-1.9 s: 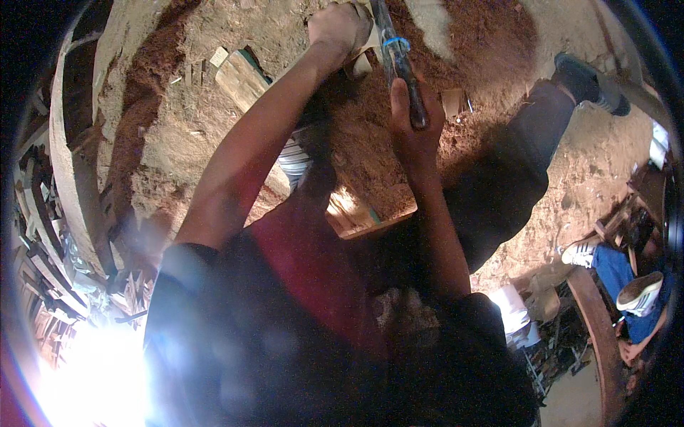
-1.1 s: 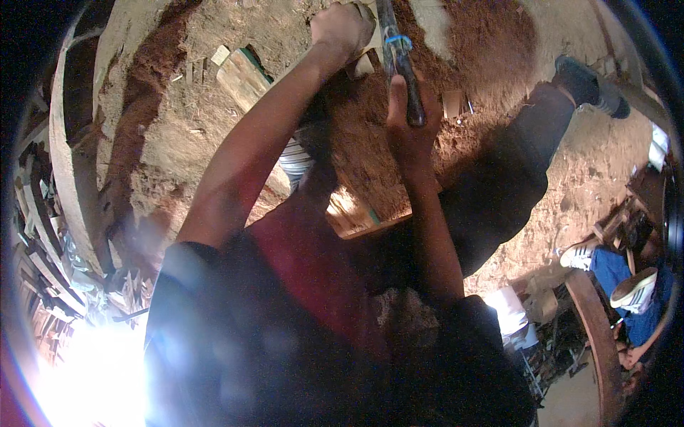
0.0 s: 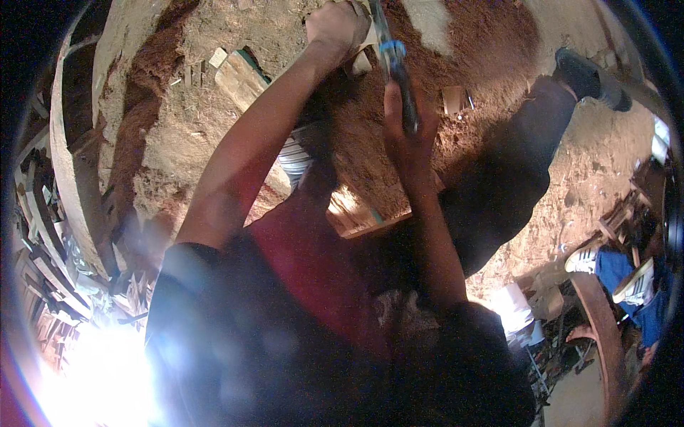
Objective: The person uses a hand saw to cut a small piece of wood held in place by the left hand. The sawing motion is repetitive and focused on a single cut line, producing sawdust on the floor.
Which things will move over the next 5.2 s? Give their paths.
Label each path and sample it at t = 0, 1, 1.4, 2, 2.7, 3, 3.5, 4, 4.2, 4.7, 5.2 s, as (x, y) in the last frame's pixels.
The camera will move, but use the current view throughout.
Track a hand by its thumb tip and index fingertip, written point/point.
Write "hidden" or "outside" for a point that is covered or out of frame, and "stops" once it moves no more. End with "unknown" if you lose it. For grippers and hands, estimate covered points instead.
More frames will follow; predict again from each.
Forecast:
hand saw with dark handle and blue tie: (391, 48) (387, 75) (385, 78) (386, 21) (392, 49) (392, 53) (390, 59) (391, 85) (387, 63) (393, 36) (381, 54)
curved pale wooden plank: (311, 61) (302, 61) (301, 60) (311, 60) (297, 66) (295, 67) (296, 67) (292, 67) (292, 67) (299, 66) (292, 68)
left hand: (357, 10)/(343, 17) (351, 12)/(338, 18) (350, 14)/(336, 15) (358, 15)/(344, 16) (362, 55)/(352, 11) (366, 48)/(338, 11) (368, 49)/(341, 16) (365, 48)/(341, 14) stops
right hand: (389, 94)/(392, 84) (392, 117)/(390, 111) (394, 107)/(389, 111) (388, 65)/(384, 65) (397, 90)/(394, 98) (399, 96)/(396, 96) (394, 111)/(399, 94) (399, 134)/(402, 118) (390, 109)/(392, 99) (391, 89)/(394, 78) (385, 110)/(391, 93)

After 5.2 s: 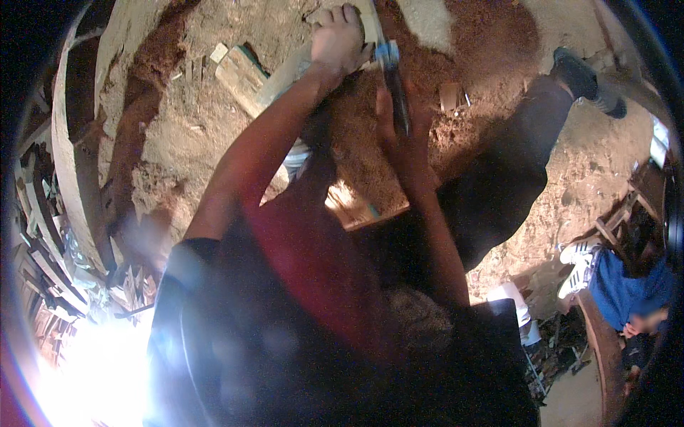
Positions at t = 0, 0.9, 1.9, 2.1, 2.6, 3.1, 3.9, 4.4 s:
hand saw with dark handle and blue tie: (387, 51) (391, 61) (396, 95) (396, 33) (392, 41) (402, 53) (393, 25) (408, 69)
right hand: (388, 105)/(395, 89) (394, 115)/(400, 103) (395, 139)/(398, 127) (395, 80)/(394, 74) (398, 83)/(397, 77) (398, 92)/(397, 93) (395, 54)/(392, 64) (438, 112)/(425, 112)

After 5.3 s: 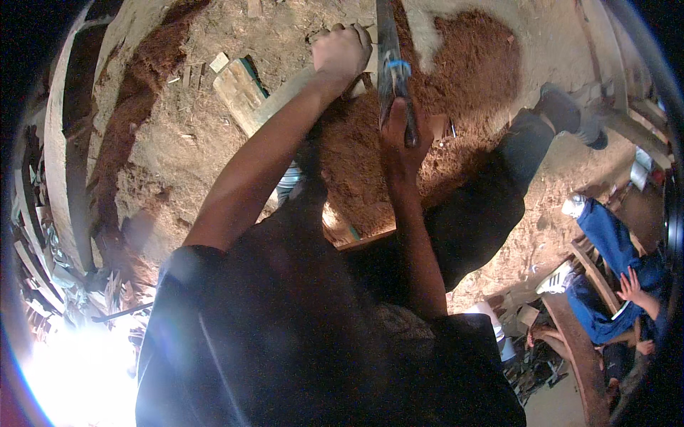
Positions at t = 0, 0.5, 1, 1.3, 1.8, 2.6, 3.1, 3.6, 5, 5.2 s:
hand saw with dark handle and blue tie: (394, 66) (402, 73) (405, 58) (404, 56) (404, 47) (402, 42) (395, 75) (393, 127) (382, 147) (396, 76)
curved pale wooden plank: (300, 81) (306, 81) (308, 76) (311, 75) (312, 72) (309, 71) (304, 74) (313, 72) (303, 70) (310, 69)
left hand: (359, 37)/(349, 37) (374, 39)/(359, 31) (373, 31)/(358, 33) (374, 27)/(359, 36) (375, 28)/(363, 38) (373, 28)/(362, 37) (371, 29)/(359, 35) (369, 25)/(356, 33) stops
right hand: (398, 107)/(391, 114) (405, 104)/(399, 116) (407, 88)/(399, 107) (405, 87)/(394, 103) (405, 85)/(393, 95) (402, 77)/(396, 84) (396, 107)/(388, 122) (388, 160)/(386, 155) (379, 181)/(387, 162) (386, 127)/(391, 115)

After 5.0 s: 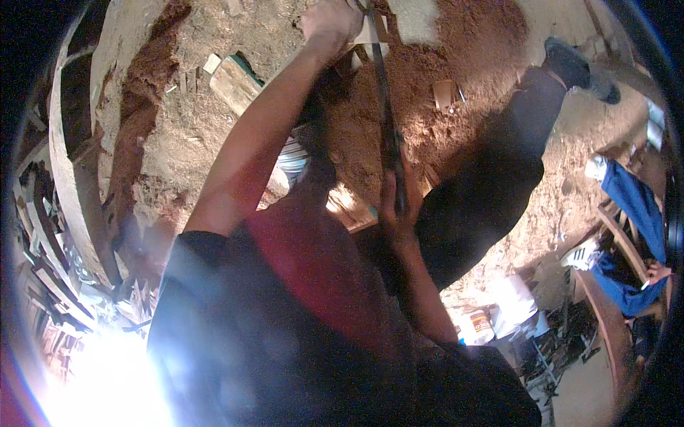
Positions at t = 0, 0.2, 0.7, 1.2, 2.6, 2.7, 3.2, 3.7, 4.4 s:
hand saw with dark handle and blue tie: (389, 120) (392, 46) (387, 72) (405, 100) (396, 84) (393, 68) (407, 103) (404, 109) (401, 133)
left hand: (356, 8)/(342, 14) (354, 6)/(346, 13) (358, 3)/(346, 11) outside/(343, 6) (363, 49)/(348, 14) (363, 49)/(349, 16) (367, 38)/(346, 6) (364, 44)/(352, 2) (370, 45)/(352, 7)
right hand: (390, 155)/(397, 135) (390, 99)/(394, 87) (386, 128)/(392, 114) (408, 146)/(410, 136) (403, 141)/(408, 123) (403, 143)/(411, 123) (413, 152)/(421, 130) (407, 158)/(412, 139) (403, 181)/(417, 159)

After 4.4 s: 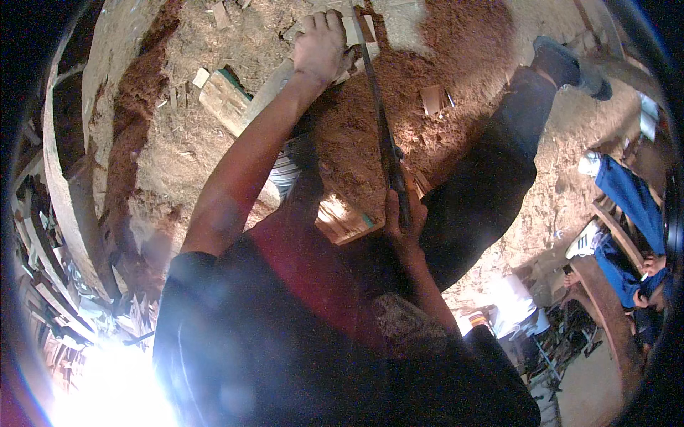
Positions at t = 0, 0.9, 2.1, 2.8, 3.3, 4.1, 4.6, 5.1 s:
hand saw with dark handle and blue tie: (387, 141) (389, 147) (377, 56) (389, 147) (394, 129) (376, 92) (368, 89) (372, 129)
curved pale wooden plank: (282, 74) (283, 72) (282, 72) (281, 72) (272, 74) (305, 68) (310, 68) (312, 72)
left hand: (353, 52)/(332, 15) (350, 53)/(333, 18) (351, 51)/(332, 20) (348, 47)/(329, 17) (343, 46)/(324, 14) (318, 5)/(302, 19) (324, 1)/(305, 13) (319, 8)/(308, 16)
right hand: (392, 189)/(405, 166) (388, 186)/(395, 162) (387, 141)/(388, 129) (387, 185)/(396, 161) (401, 173)/(408, 151) (383, 141)/(385, 138) (368, 137)/(369, 128) (373, 171)/(379, 149)

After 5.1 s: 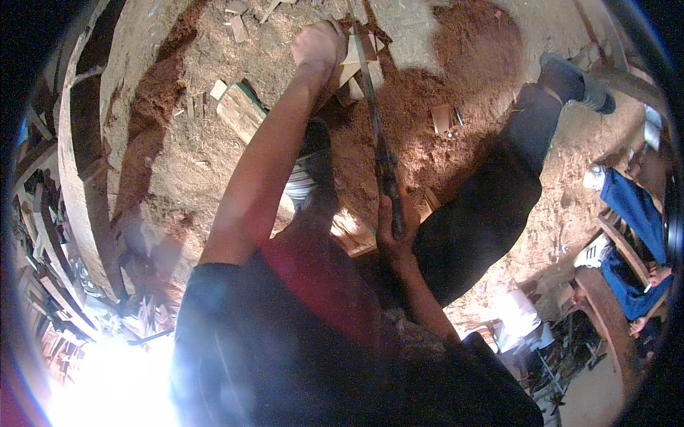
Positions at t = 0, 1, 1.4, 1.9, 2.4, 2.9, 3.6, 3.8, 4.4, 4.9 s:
hand saw with dark handle and blue tie: (382, 147) (378, 123) (378, 161) (382, 130) (383, 112) (374, 89) (383, 159) (379, 87) (386, 125) (371, 146)
left hand: (331, 26)/(320, 33) (330, 30)/(325, 34) (332, 26)/(328, 32) (330, 24)/(324, 31) (335, 24)/(328, 29) (332, 24)/(324, 30) (334, 19)/(320, 26) (341, 17)/(320, 17) (347, 17)/(326, 22) (325, 21)/(313, 18)
right hand: (382, 188)/(389, 166) (382, 164)/(384, 147) (382, 192)/(386, 172) (379, 177)/(381, 163) (384, 155)/(390, 138) (376, 138)/(376, 130) (380, 192)/(388, 166) (375, 136)/(383, 115) (387, 166)/(395, 152) (378, 170)/(387, 151)

